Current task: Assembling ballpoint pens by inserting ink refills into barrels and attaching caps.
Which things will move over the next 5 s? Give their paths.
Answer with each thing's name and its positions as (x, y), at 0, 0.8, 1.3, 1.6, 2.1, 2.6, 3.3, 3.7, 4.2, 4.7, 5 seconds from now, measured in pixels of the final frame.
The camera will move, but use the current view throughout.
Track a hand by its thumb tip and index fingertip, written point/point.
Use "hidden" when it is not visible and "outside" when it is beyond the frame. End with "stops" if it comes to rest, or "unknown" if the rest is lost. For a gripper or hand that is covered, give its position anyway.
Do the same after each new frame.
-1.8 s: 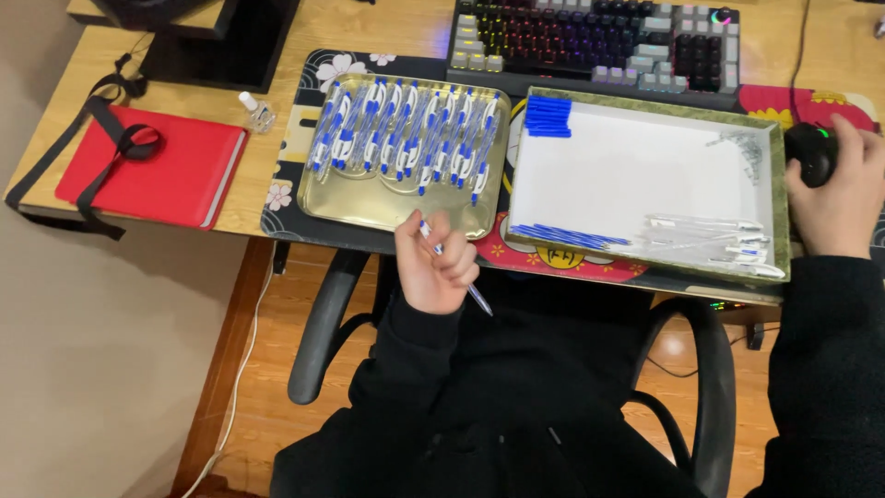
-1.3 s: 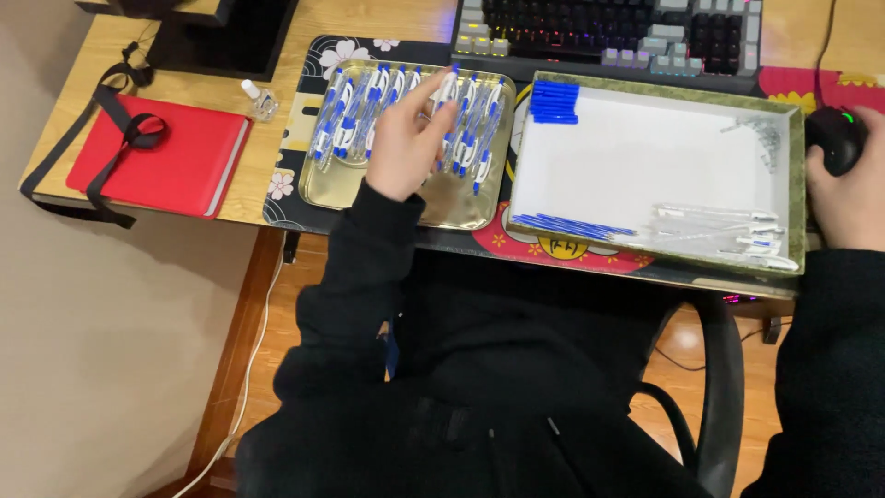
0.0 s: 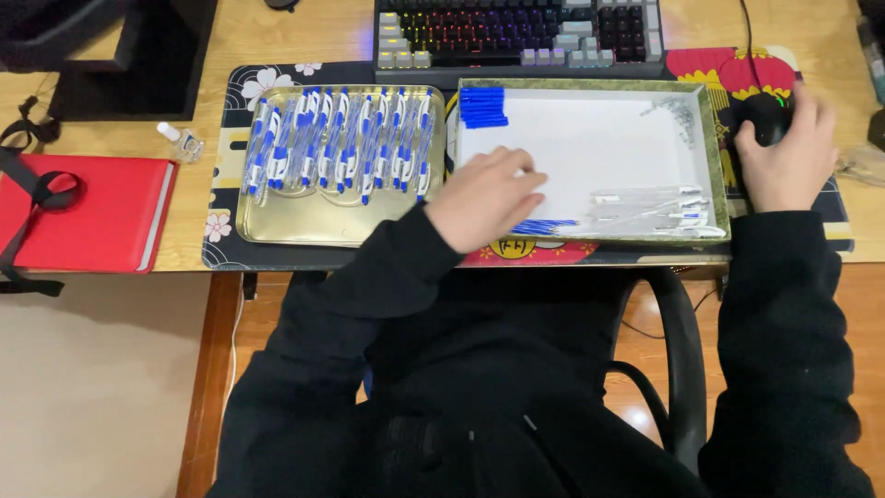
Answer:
clear pen barrel with white clip: (647, 192) (647, 187) (634, 160) (477, 212) (497, 263) (509, 281) (502, 294) (493, 272) (500, 268) (504, 274) (496, 267)
small metal spring: hidden hidden hidden hidden hidden (567, 253) (530, 276) hidden hidden hidden hidden
black computer mouse: (762, 122) (756, 125) (775, 124) (772, 133) (768, 148) (768, 148) (768, 148) (768, 148) (754, 129) (767, 158) (767, 158)
left hand: (541, 201)/(543, 186) (619, 194)/(607, 181) (581, 165)/(605, 157) (488, 260)/(490, 207) (494, 275)/(507, 252) (525, 282)/(534, 265) (521, 287)/(528, 273) (507, 270)/(510, 252) (512, 271)/(518, 254) (518, 275)/(524, 257) (508, 269)/(516, 251)
right hand: (749, 126)/(794, 86) (743, 130)/(774, 99) (766, 109)/(779, 96) (695, 118)/(698, 116) (651, 125)/(659, 114) (564, 259)/(558, 250) (532, 281)/(532, 269) (591, 176)/(585, 166) (737, 117)/(772, 106) (529, 212)/(533, 206) (514, 227)/(520, 226)

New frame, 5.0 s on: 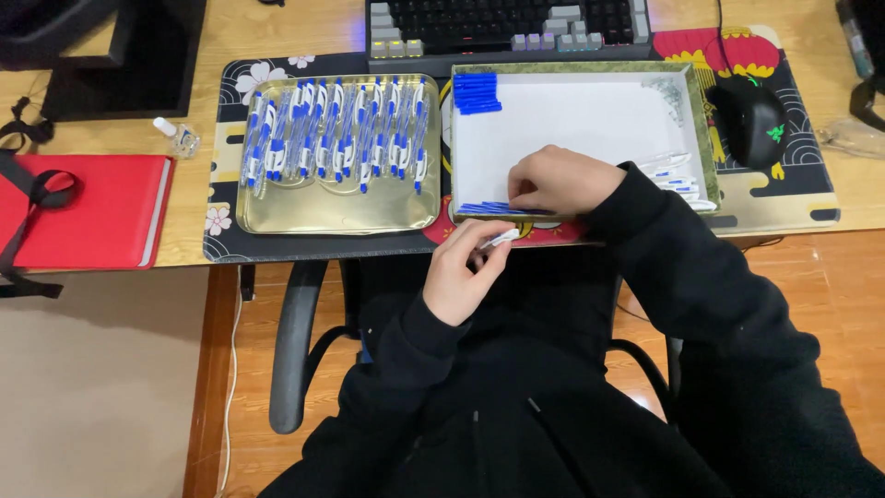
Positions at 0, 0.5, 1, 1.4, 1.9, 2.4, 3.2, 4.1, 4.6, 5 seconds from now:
clear pen barrel with white clip: (495, 241) (491, 236) (479, 243) (472, 245) (466, 240) (474, 245) (464, 243) (472, 250) (476, 248) (482, 247)
thin blue ink refill: (509, 210) (509, 188) (544, 173) (540, 197) (498, 212) hidden hidden hidden hidden hidden
blue pen plunger cap: hidden hidden (478, 110) (478, 110) (478, 110) (479, 111) (490, 153) (515, 228) (502, 232) (505, 236)
left hand: (506, 243)/(513, 225) (502, 238)/(508, 211) (501, 236)/(505, 222) (497, 234)/(498, 227) (489, 232)/(468, 196) (499, 237)/(485, 204) (494, 234)/(490, 223) (498, 237)/(501, 227) (501, 242)/(502, 225) (503, 245)/(503, 231)
right hand: (510, 205)/(516, 205) (510, 192)/(513, 189) (550, 166)/(562, 127) (564, 183)/(580, 153) (511, 201)/(511, 181) (482, 155)/(475, 114) (500, 158)/(506, 157) (511, 237)/(498, 226) (509, 222)/(508, 217) (512, 224)/(508, 222)

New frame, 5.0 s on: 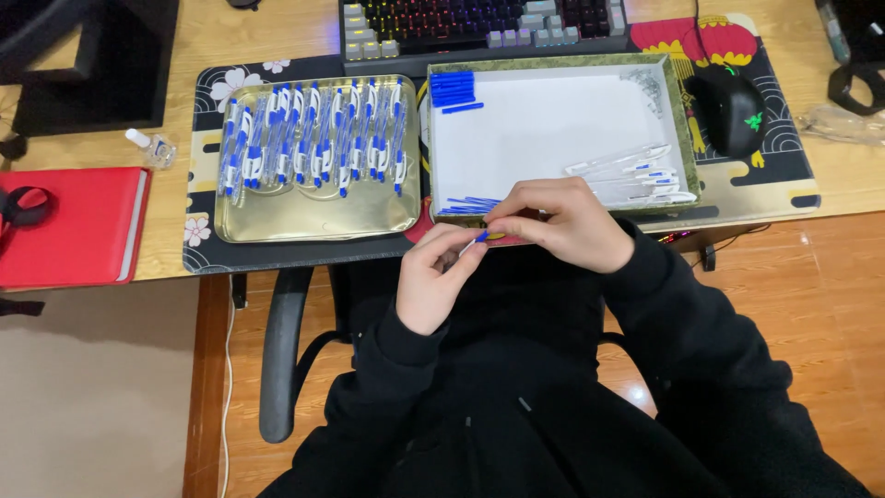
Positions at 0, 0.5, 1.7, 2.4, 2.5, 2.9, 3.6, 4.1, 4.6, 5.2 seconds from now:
clear pen barrel with white clip: (463, 249) (470, 248) (435, 270) (434, 272) (435, 273) (434, 274) (435, 276) (435, 274) (436, 278) (362, 246)
blue pen plunger cap: (481, 238) (483, 241) (401, 226) (404, 222) (405, 221) (402, 226) (403, 224) (404, 222) (364, 216) (311, 209)
black computer mouse: (727, 112) (727, 112) (724, 90) stops
left hand: (484, 245)/(483, 232) (484, 247)/(488, 235) (389, 211)/(409, 256) (403, 217)/(409, 254) (407, 221)/(410, 254) (397, 213)/(410, 253) (412, 217)/(412, 251) (404, 217)/(409, 251) (408, 220)/(412, 252) (306, 208)/(336, 231)
right hand: (489, 225)/(486, 223) (483, 234)/(475, 232) (711, 84)/(743, 69) (707, 93)/(740, 64) (706, 90)/(734, 58) (707, 90)/(736, 54) (706, 90)/(744, 65) (705, 90)/(737, 51) (707, 89)/(733, 55) (707, 89)/(743, 61)

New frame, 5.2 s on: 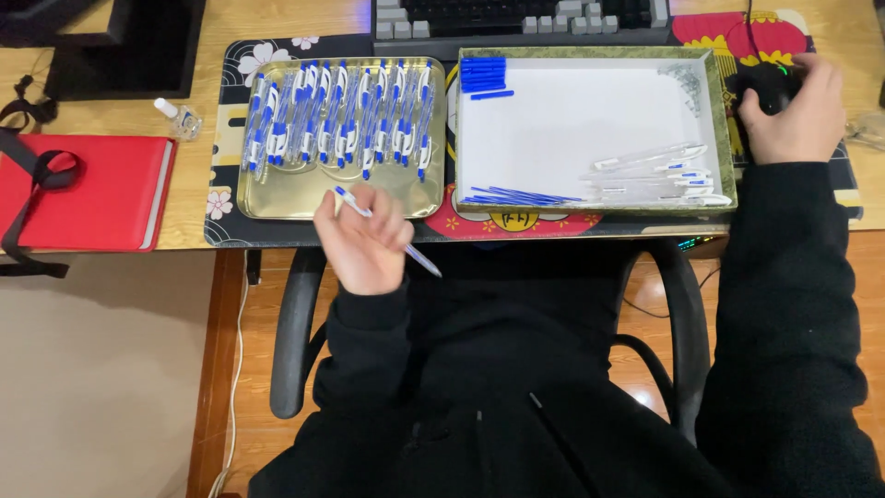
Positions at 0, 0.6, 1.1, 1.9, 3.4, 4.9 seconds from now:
clear pen barrel with white clip: (389, 232) (328, 137) hidden hidden hidden hidden
clear pen barrel with white clip: (647, 155) (647, 155) (647, 155) (662, 155) (557, 310) (543, 297)
black computer mouse: (769, 91) (766, 94) (764, 98) (768, 93) (765, 93) (783, 105)
left hand: (334, 191)/(363, 215) (333, 132)/(336, 116) (448, 171)/(449, 157) (601, 162)/(619, 174) (567, 325)/(567, 306) (551, 307)/(547, 296)
right hand: (753, 91)/(796, 64) (754, 93)/(788, 61) (752, 96)/(788, 58) (754, 91)/(786, 60) (750, 96)/(782, 65) (667, 89)/(674, 95)

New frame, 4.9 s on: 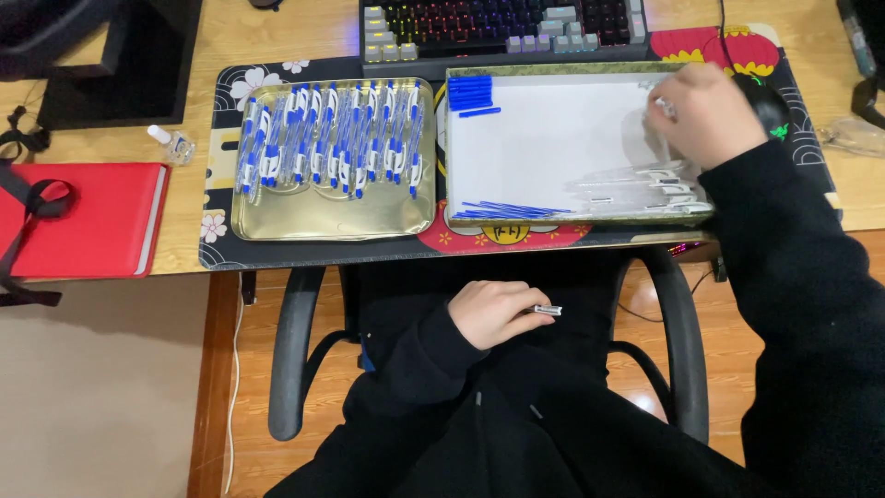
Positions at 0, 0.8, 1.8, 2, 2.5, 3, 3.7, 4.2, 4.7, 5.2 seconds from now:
clear pen barrel with white clip: (539, 310) (539, 310) (537, 310) (537, 310) (524, 276) (497, 265) (496, 264) (485, 262) (479, 269) (461, 274)
small metal springs: hidden hidden hidden hidden (671, 86) (534, 247) (518, 252) (508, 251) (514, 254) (503, 249)
left hand: (547, 320)/(544, 309) (547, 322)/(543, 311) (546, 319)/(543, 308) (546, 319)/(542, 308) (535, 281)/(545, 264) (520, 260)/(521, 250) (516, 258)/(519, 248) (507, 256)/(500, 248) (513, 255)/(508, 250) (505, 256)/(500, 249)
right hand: (650, 104)/(656, 109) (686, 82)/(695, 67) (646, 83)/(668, 86) (655, 82)/(669, 78) (679, 74)/(685, 76) (552, 242)/(540, 240) (533, 253)/(527, 255) (520, 251)/(509, 245) (526, 252)/(519, 257) (516, 253)/(507, 250)

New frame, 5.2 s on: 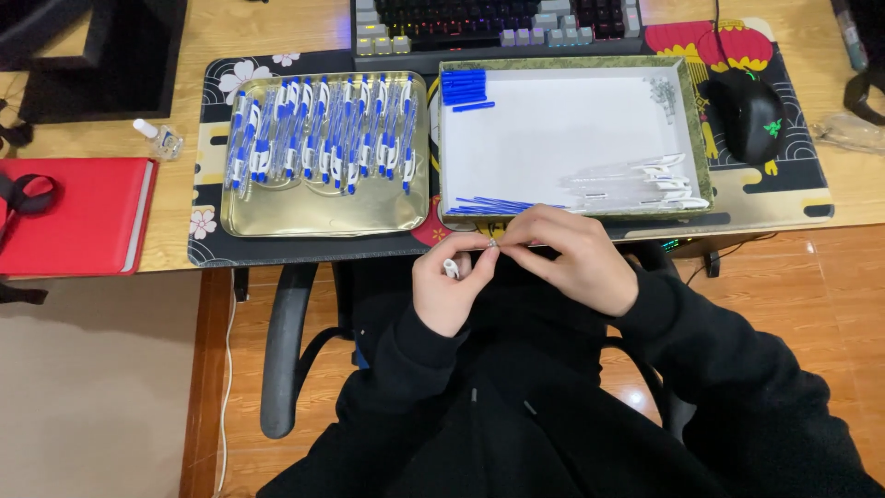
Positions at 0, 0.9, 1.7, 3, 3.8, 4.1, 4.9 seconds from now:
clear pen barrel with white clip: (452, 268) (468, 284) (439, 265) (434, 265) (444, 265) (449, 262) (493, 256)
small metal springs: (494, 243) (492, 252) (487, 243) (469, 253) (482, 256) (487, 254) (507, 250)
left hand: (496, 250)/(490, 243) (498, 248)/(495, 249) (491, 248)/(486, 238) (488, 252)/(471, 248) (494, 258)/(481, 257) (493, 254)/(484, 256) (492, 252)/(514, 230)
right hand: (507, 247)/(497, 244) (497, 256)/(487, 249) (503, 246)/(490, 235) (577, 169)/(571, 159) (674, 69)/(685, 73) (697, 52)/(705, 77) (523, 254)/(510, 247)

